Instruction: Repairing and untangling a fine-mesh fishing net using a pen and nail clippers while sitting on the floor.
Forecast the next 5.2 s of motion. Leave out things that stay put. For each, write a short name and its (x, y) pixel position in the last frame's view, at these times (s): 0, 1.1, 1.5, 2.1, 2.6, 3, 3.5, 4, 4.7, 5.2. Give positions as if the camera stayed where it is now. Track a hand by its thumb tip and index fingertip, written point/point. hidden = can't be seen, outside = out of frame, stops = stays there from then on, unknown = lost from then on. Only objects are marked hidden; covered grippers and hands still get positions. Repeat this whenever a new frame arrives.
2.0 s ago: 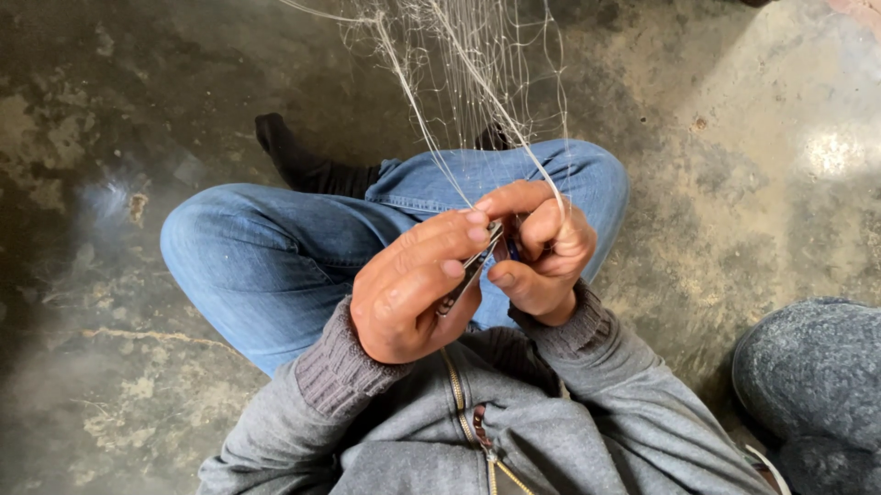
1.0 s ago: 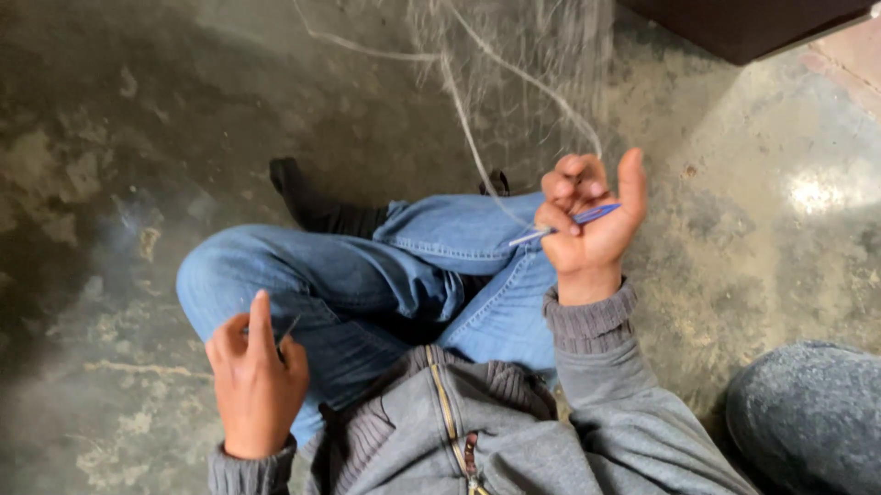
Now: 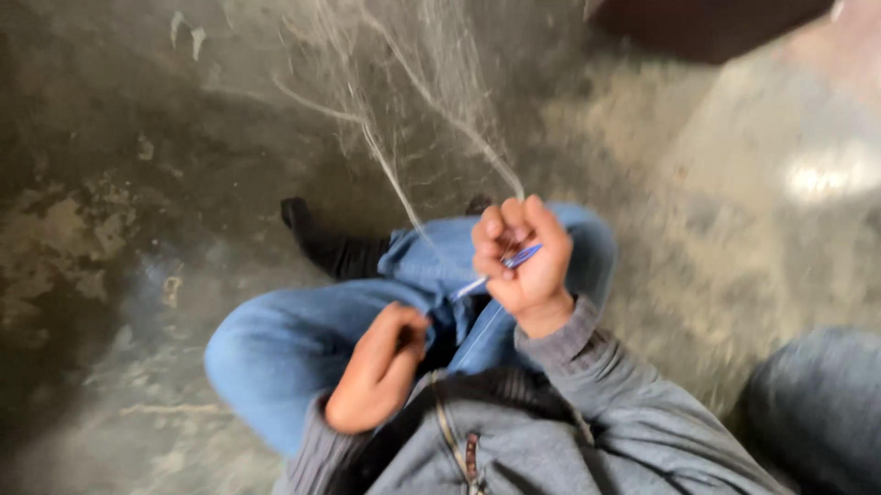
white fine-mesh fishing net: (410, 89) (402, 119) (389, 109) (339, 139) (371, 110) (366, 117) (373, 78) (366, 122) (323, 88) (306, 68)
blue pen-like netting needle: (498, 271) (485, 284) (381, 283) (62, 409) (42, 336) (68, 314) (348, 291) (213, 324) (206, 345) (158, 340)
left hand: (412, 342)/(426, 331) (456, 313)/(460, 292) (402, 286)/(443, 266) (77, 396)/(123, 406) (40, 312)/(71, 308) (66, 291)/(94, 288) (377, 289)/(409, 300) (217, 309)/(251, 313) (220, 336)/(251, 344) (168, 330)/(195, 338)
right hand: (531, 201)/(525, 238) (514, 228)/(506, 264) (487, 238)/(467, 266) (634, 77)/(644, 93) (601, 178)/(588, 162) (604, 185)/(601, 171) (480, 231)/(479, 225) (581, 186)/(586, 187) (474, 132)/(476, 136) (569, 133)/(550, 148)

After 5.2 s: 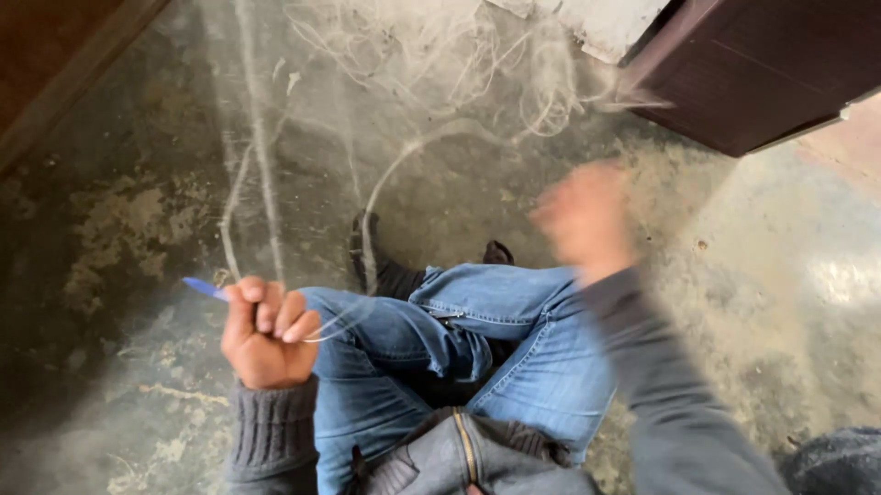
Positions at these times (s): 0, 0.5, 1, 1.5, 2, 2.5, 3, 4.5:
white fine-mesh fishing net: (385, 89) (399, 103) (417, 119) (387, 83) (393, 73) (430, 106) (358, 92) (474, 139)
blue pen-like netting needle: (220, 294) (216, 288) (191, 294) (111, 308) (300, 255) (218, 273) (302, 263) (323, 271)
left hand: (229, 288)/(251, 297) (219, 280)/(239, 292) (191, 281)/(208, 282) (101, 279)/(124, 265) (317, 259)/(338, 270) (226, 260)/(246, 266) (316, 255)/(331, 263) (336, 265)/(352, 271)
right hand: (595, 177)/(577, 187) (602, 181)/(590, 174) (666, 184)/(655, 177) (599, 208)/(590, 204) (510, 171)/(505, 181) (715, 171)/(713, 165) (566, 204)/(530, 214) (659, 262)/(551, 183)

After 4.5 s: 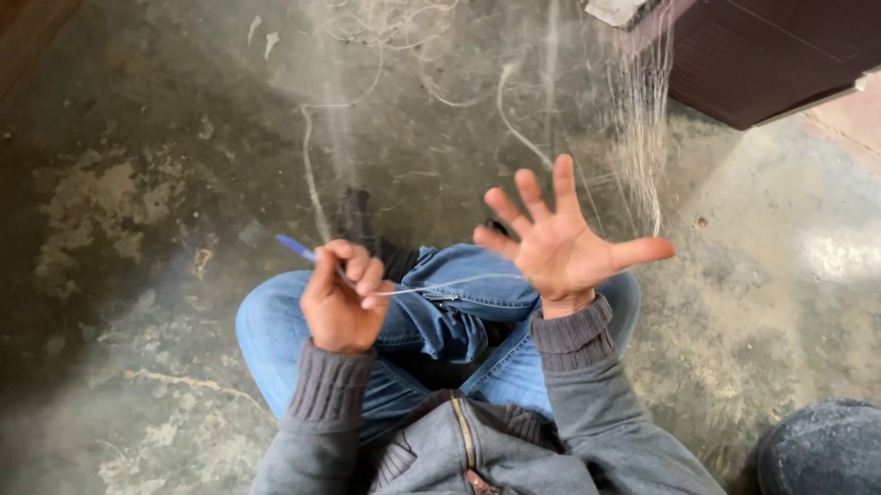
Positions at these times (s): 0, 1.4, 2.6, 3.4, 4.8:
white fine-mesh fishing net: (475, 110) (522, 113) (489, 130) (452, 140) (477, 143)
blue pen-like netting needle: (311, 256) (411, 208) (347, 216) (333, 224) (392, 245)
left hand: (326, 248)/(343, 255) (401, 180)/(428, 232) (322, 190)/(357, 220) (305, 202)/(347, 193) (447, 229)/(452, 232)
right hand: (673, 247)/(560, 161) (687, 258)/(568, 261) (704, 216)/(586, 168) (624, 217)/(583, 241) (531, 249)/(567, 265)

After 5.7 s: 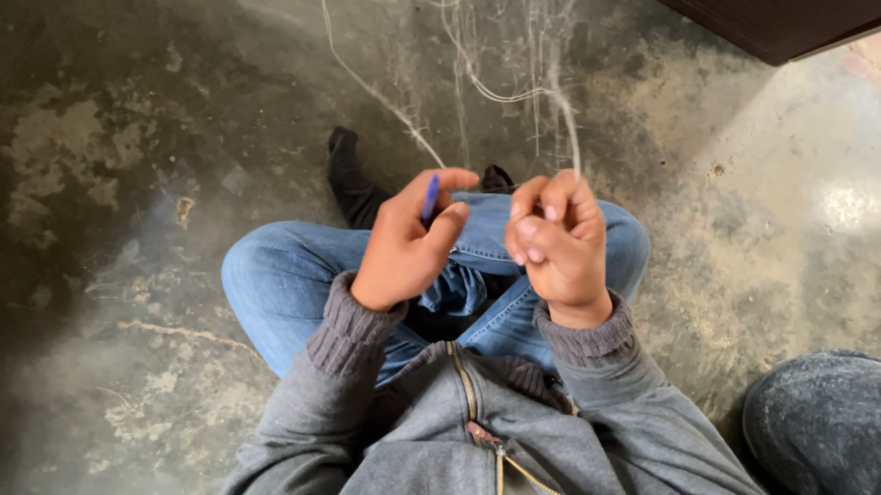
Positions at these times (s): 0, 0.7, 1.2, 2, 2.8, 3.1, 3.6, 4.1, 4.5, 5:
white fine-mesh fishing net: (475, 76) (452, 87) (439, 86) (450, 82) (457, 87) (450, 92) (431, 90) (462, 86) (451, 91) (480, 92)
blue pen-like netting needle: (429, 203) (426, 220) (415, 224) (431, 229) (425, 247) (431, 253) (441, 253) (430, 255) (449, 256) (419, 224)
left hand: (460, 205)/(472, 180) (468, 215)/(473, 208) (451, 216)/(462, 209) (460, 207)/(471, 209) (468, 229)/(477, 222) (477, 240)/(482, 230) (476, 235)/(479, 242) (459, 237)/(464, 242) (484, 230)/(487, 230) (429, 204)/(421, 196)
right hand: (519, 223)/(557, 218) (547, 244)/(494, 198) (486, 220)/(482, 223) (509, 223)/(508, 228) (525, 223)/(544, 211) (506, 225)/(540, 215) (477, 227)/(458, 199) (534, 188)/(523, 186) (504, 201)/(497, 196) (528, 187)/(515, 184)

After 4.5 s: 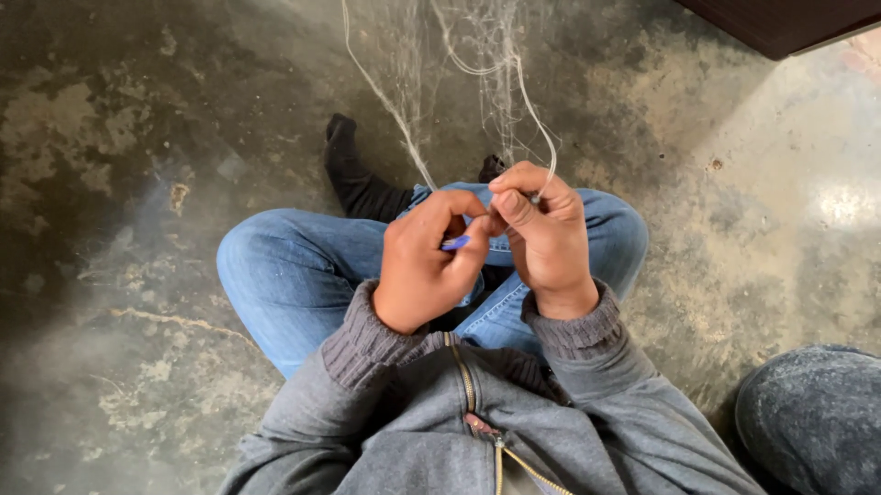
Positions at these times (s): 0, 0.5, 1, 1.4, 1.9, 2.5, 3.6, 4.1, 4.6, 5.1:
white fine-mesh fishing net: (454, 76) (484, 76) (459, 71) (456, 70) (463, 79) (455, 75) (476, 114) (475, 108) (465, 111) (455, 110)
blue pen-like netting needle: (450, 243) (419, 211) (421, 209) (415, 214) (443, 262) (469, 265) (450, 295) (456, 283) (418, 236) (414, 266)
left hand: (485, 217)/(488, 217) (430, 190)/(422, 182) (480, 201)/(484, 196) (461, 181)/(472, 175) (460, 211)/(483, 191) (477, 233)/(487, 211) (473, 262)/(485, 266) (474, 249)/(481, 239) (468, 224)/(480, 232) (453, 226)/(464, 235)
right hand: (505, 189)/(499, 184) (530, 175)/(517, 172) (505, 192)/(496, 180) (513, 218)/(493, 207) (550, 214)/(521, 230) (545, 196)/(535, 173) (553, 223)/(541, 207) (496, 235)/(507, 183) (486, 248)/(506, 176) (496, 213)/(482, 196)

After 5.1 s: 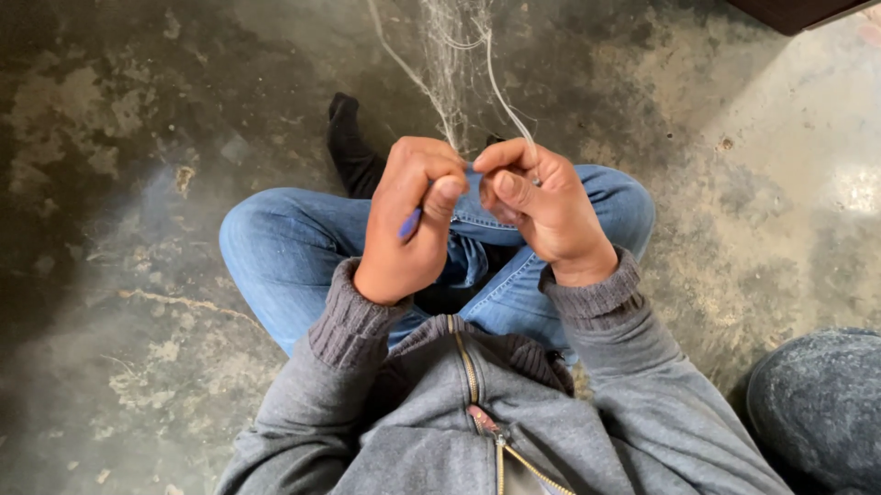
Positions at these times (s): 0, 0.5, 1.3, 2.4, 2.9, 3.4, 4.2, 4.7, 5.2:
white fine-mesh fishing net: (452, 66) (453, 68) (469, 75) (466, 83) (487, 65) (517, 16) (529, 17) (511, 30) (574, 24)
blue pen-like netting needle: (410, 223) (376, 210) (434, 237) (486, 263) (446, 238) (431, 210) (383, 191) (429, 191) (450, 199)
left hand: (449, 179)/(461, 192) (440, 188)/(459, 205) (460, 197)/(471, 213) (496, 236)/(489, 236) (446, 218)/(451, 201) (417, 167)/(416, 172) (433, 153)/(455, 178) (474, 160)/(482, 168) (492, 175)/(500, 188)
right hand: (496, 178)/(483, 162) (508, 174)/(495, 196) (514, 179)/(501, 194) (521, 184)/(521, 226) (609, 155)/(572, 132) (622, 166)/(657, 117) (628, 158)/(640, 155) (620, 202)/(640, 196) (734, 188)/(589, 89)

